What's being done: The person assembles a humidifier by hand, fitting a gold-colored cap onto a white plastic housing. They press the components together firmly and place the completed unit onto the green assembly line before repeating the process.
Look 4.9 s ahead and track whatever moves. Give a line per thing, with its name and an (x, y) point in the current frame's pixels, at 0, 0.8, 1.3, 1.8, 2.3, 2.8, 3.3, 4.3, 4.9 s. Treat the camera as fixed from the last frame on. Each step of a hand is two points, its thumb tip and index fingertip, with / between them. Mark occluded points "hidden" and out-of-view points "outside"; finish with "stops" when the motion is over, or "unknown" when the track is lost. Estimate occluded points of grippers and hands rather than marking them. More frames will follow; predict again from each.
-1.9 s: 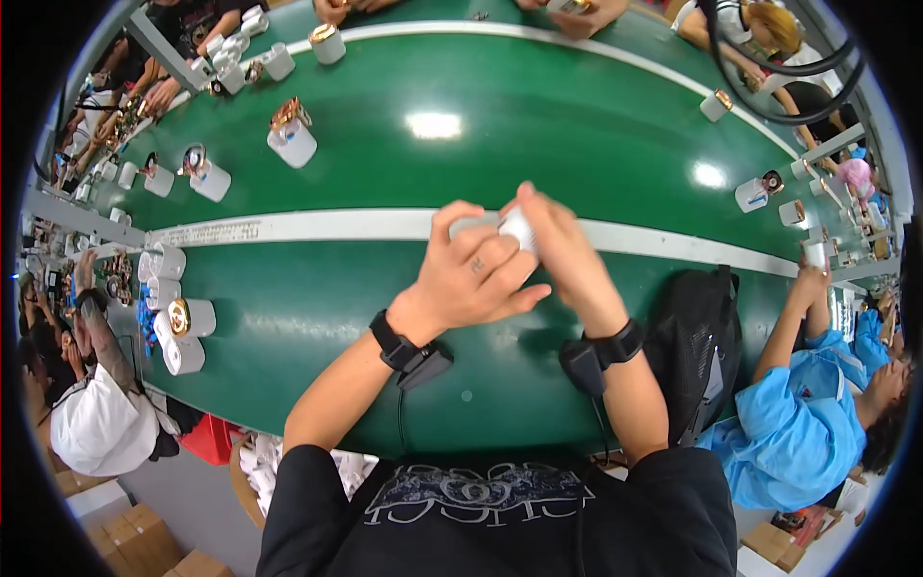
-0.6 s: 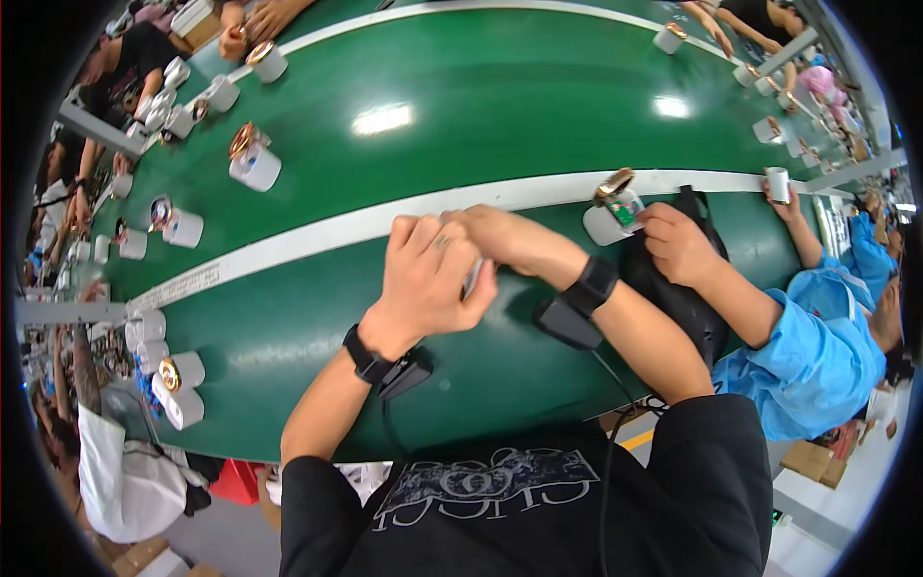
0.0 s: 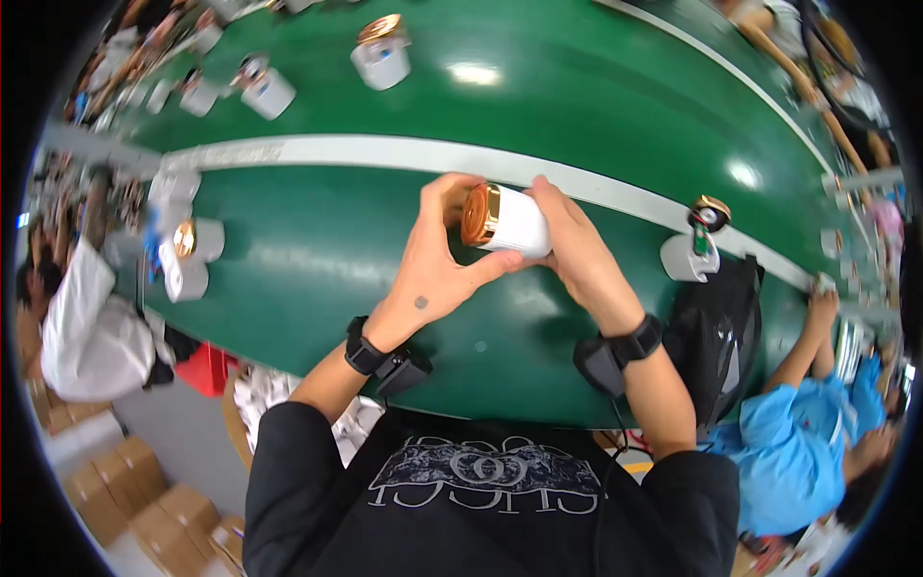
white ribbed humidifier housing: (519, 224) (388, 389) (486, 359) (535, 334) (548, 296) (556, 338) (514, 285) (581, 280) (593, 271)
gold humidifier cap: (480, 215) (369, 385) (488, 315) (511, 291) (535, 268) (551, 267) (576, 262) (642, 232) (688, 241)
left hand: (516, 253)/(481, 186) (399, 385)/(356, 372) (509, 361)/(489, 309) (569, 354)/(544, 305) (563, 321)/(522, 288) (555, 354)/(533, 317) (540, 326)/(516, 249) (592, 310)/(577, 227) (594, 272)/(591, 244)
right hand: (536, 183)/(504, 206) (474, 321)/(466, 306) (484, 336)/(480, 312) (500, 273)/(539, 284) (512, 225)/(537, 255) (556, 198)/(531, 247) (595, 179)/(551, 241) (678, 173)/(615, 207) (735, 195)/(671, 203)

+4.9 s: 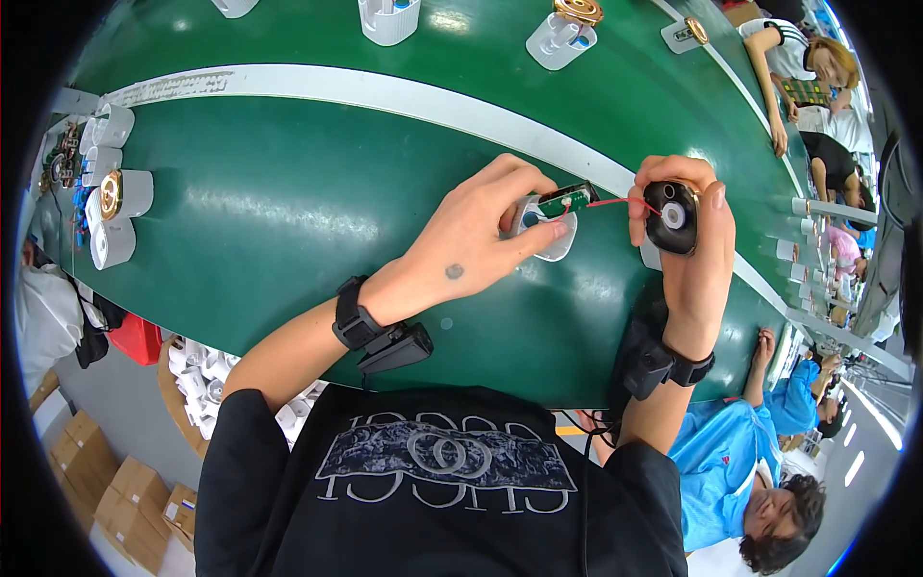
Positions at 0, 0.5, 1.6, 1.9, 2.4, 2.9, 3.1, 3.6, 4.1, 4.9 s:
white ribbed humidifier housing: (548, 231) (552, 240) (558, 255) (566, 273) (553, 268) (569, 268) (575, 277) (583, 295) (578, 300) (579, 264)
gold humidifier cap: (671, 215) (657, 219) (640, 258) (630, 277) (623, 271) (618, 272) (614, 289) (618, 288) (607, 285) (642, 263)
left hand: (550, 232)/(549, 200) (548, 224)/(548, 202) (550, 287)/(577, 209) (546, 308)/(564, 237) (532, 313)/(528, 271) (544, 311)/(557, 249) (548, 308)/(563, 243) (557, 321)/(561, 266) (558, 316)/(557, 263) (568, 299)/(569, 233)
right hand: (735, 178)/(655, 168) (691, 184)/(634, 177) (598, 249)/(599, 226) (589, 272)/(589, 239) (591, 256)/(580, 237) (589, 255)/(575, 235) (585, 274)/(576, 248) (582, 301)/(579, 260) (569, 288)/(575, 258) (689, 249)/(631, 235)

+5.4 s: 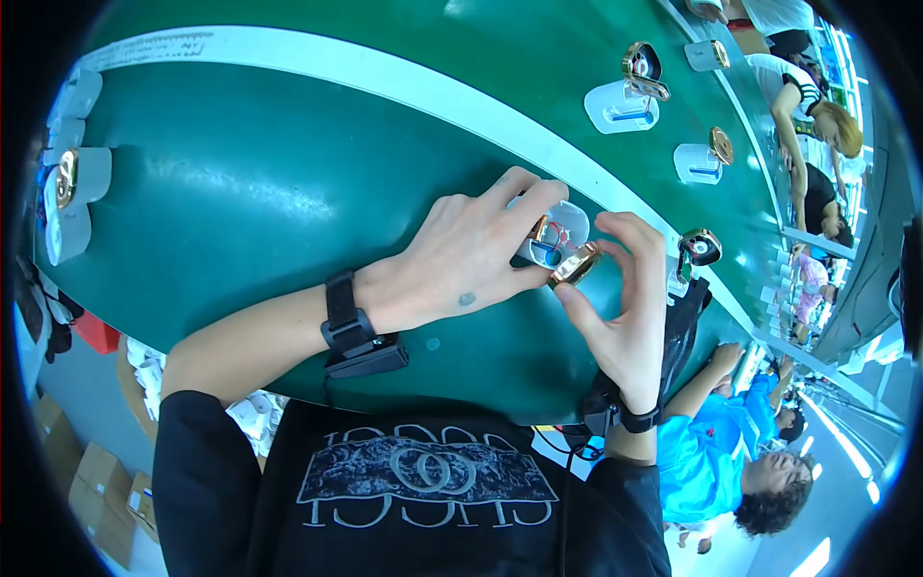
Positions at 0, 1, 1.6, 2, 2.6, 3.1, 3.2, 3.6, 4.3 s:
white ribbed humidifier housing: (555, 235) (562, 237) (579, 240) (578, 236) (582, 222) (591, 224) (583, 218) (584, 220) (585, 228)
gold humidifier cap: (575, 265) (613, 268) (629, 255) (618, 250) (605, 242) (611, 240) (598, 235) (600, 251) (602, 257)
left hand: (540, 270)/(552, 202) (558, 261)/(579, 208) (551, 263)/(587, 227) (555, 268)/(580, 226) (555, 251)/(577, 212) (561, 252)/(587, 211) (561, 253)/(584, 208) (563, 249)/(575, 210) (557, 251)/(587, 215)
right hand: (564, 287)/(602, 220) (585, 299)/(627, 227) (601, 290)/(637, 208) (585, 279)/(629, 209) (573, 268)/(615, 205) (576, 265)/(616, 205) (569, 263)/(610, 202) (606, 310)/(652, 258) (570, 278)/(618, 219)

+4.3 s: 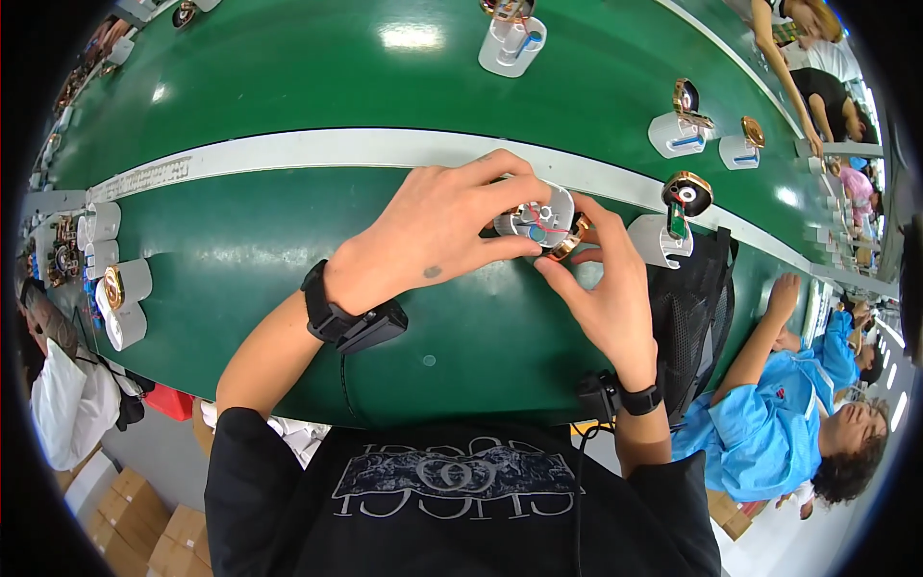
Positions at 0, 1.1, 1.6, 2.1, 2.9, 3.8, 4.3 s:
white ribbed humidifier housing: (539, 215) (542, 222) (537, 218) (547, 234) (554, 226) (541, 229) (539, 230)
gold humidifier cap: (570, 238) (563, 247) (576, 247) (606, 227) (585, 228) (576, 234) (578, 228)
left hand: (522, 246)/(533, 202) (512, 256)/(510, 217) (535, 224)/(543, 175) (557, 231)/(568, 203) (556, 221)/(561, 197) (524, 252)/(566, 205) (542, 246)/(576, 193)
right hand: (548, 269)/(574, 195) (542, 277)/(565, 206) (569, 280)/(585, 197) (584, 264)/(612, 185) (566, 274)/(584, 186) stops

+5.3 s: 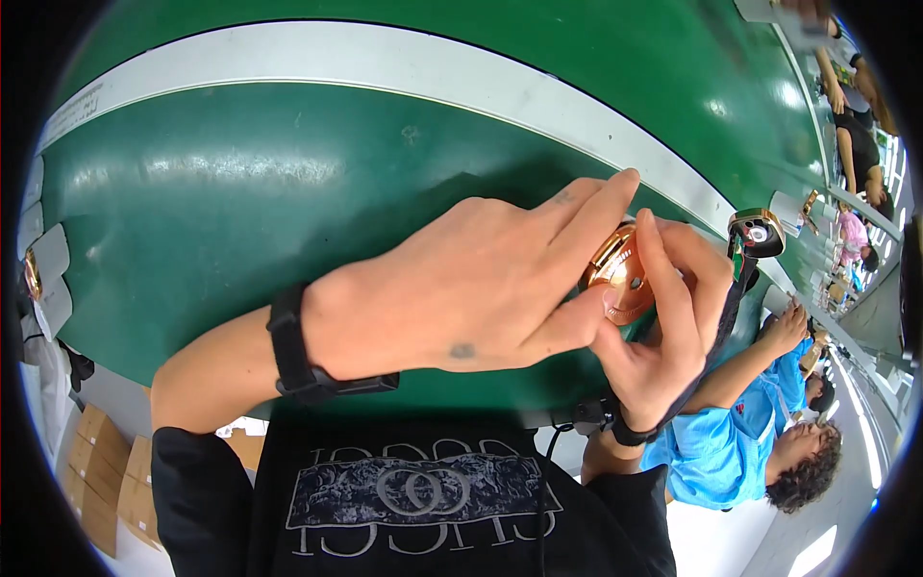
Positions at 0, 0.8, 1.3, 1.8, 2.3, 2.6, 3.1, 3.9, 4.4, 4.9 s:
white ribbed humidifier housing: (591, 274) hidden hidden hidden hidden hidden hidden (515, 272) (487, 313) (492, 333)
gold humidifier cap: (620, 274) (599, 281) (601, 273) (602, 297) (620, 305) (613, 314) (613, 297) (553, 268) (541, 320) (534, 335)
left hand: (597, 294)/(609, 206) (656, 139)/(663, 192) (669, 169)/(664, 213) (676, 182)/(664, 208) (689, 190)/(665, 214) (680, 183)/(649, 214) (689, 177)/(666, 184) (578, 163)/(613, 173) (584, 188)/(606, 225) (576, 204)/(594, 239)
right hand: (590, 295)/(635, 222) (565, 274)/(607, 215) (597, 278)/(616, 211) (523, 331)/(617, 230) (529, 330)/(636, 239) (522, 327)/(638, 247) (537, 319)/(643, 194) (490, 305)/(563, 213) (487, 353)/(551, 270) (477, 378)/(542, 270)

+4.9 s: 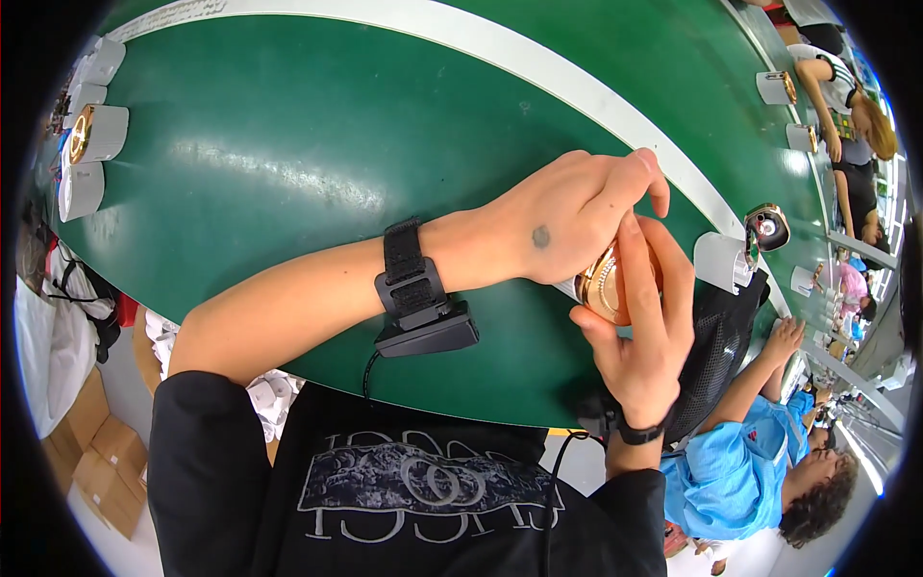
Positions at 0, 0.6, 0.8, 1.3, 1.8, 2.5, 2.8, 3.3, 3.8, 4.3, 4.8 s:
white ribbed humidifier housing: (568, 288) (589, 295) (596, 297) (589, 305) (579, 288) (595, 290) (579, 287) (580, 295) (576, 296) (583, 307) (579, 317)
gold humidifier cap: (611, 283) (626, 289) (634, 282) (630, 292) (633, 267) (652, 260) (633, 263) (615, 269) (610, 273) (626, 288) (621, 299)
left hand: (655, 157)/(651, 216) (652, 164)/(632, 204) (658, 165)/(632, 205) (663, 176)/(633, 210) (648, 138)/(638, 211) (651, 158)/(630, 199) (648, 143)/(634, 210) (646, 159)/(635, 196) (649, 153)/(629, 204) (651, 176)/(625, 204) (647, 189)/(627, 221)
right hand: (555, 326)/(620, 225) (645, 277)/(640, 233) (657, 279)/(645, 233) (658, 274)/(638, 235) (667, 261)/(643, 206) (688, 252)/(653, 192) (662, 255)/(643, 200) (644, 249)/(622, 214) (633, 263)/(625, 250) (651, 276)/(657, 270) (651, 279)/(658, 278)

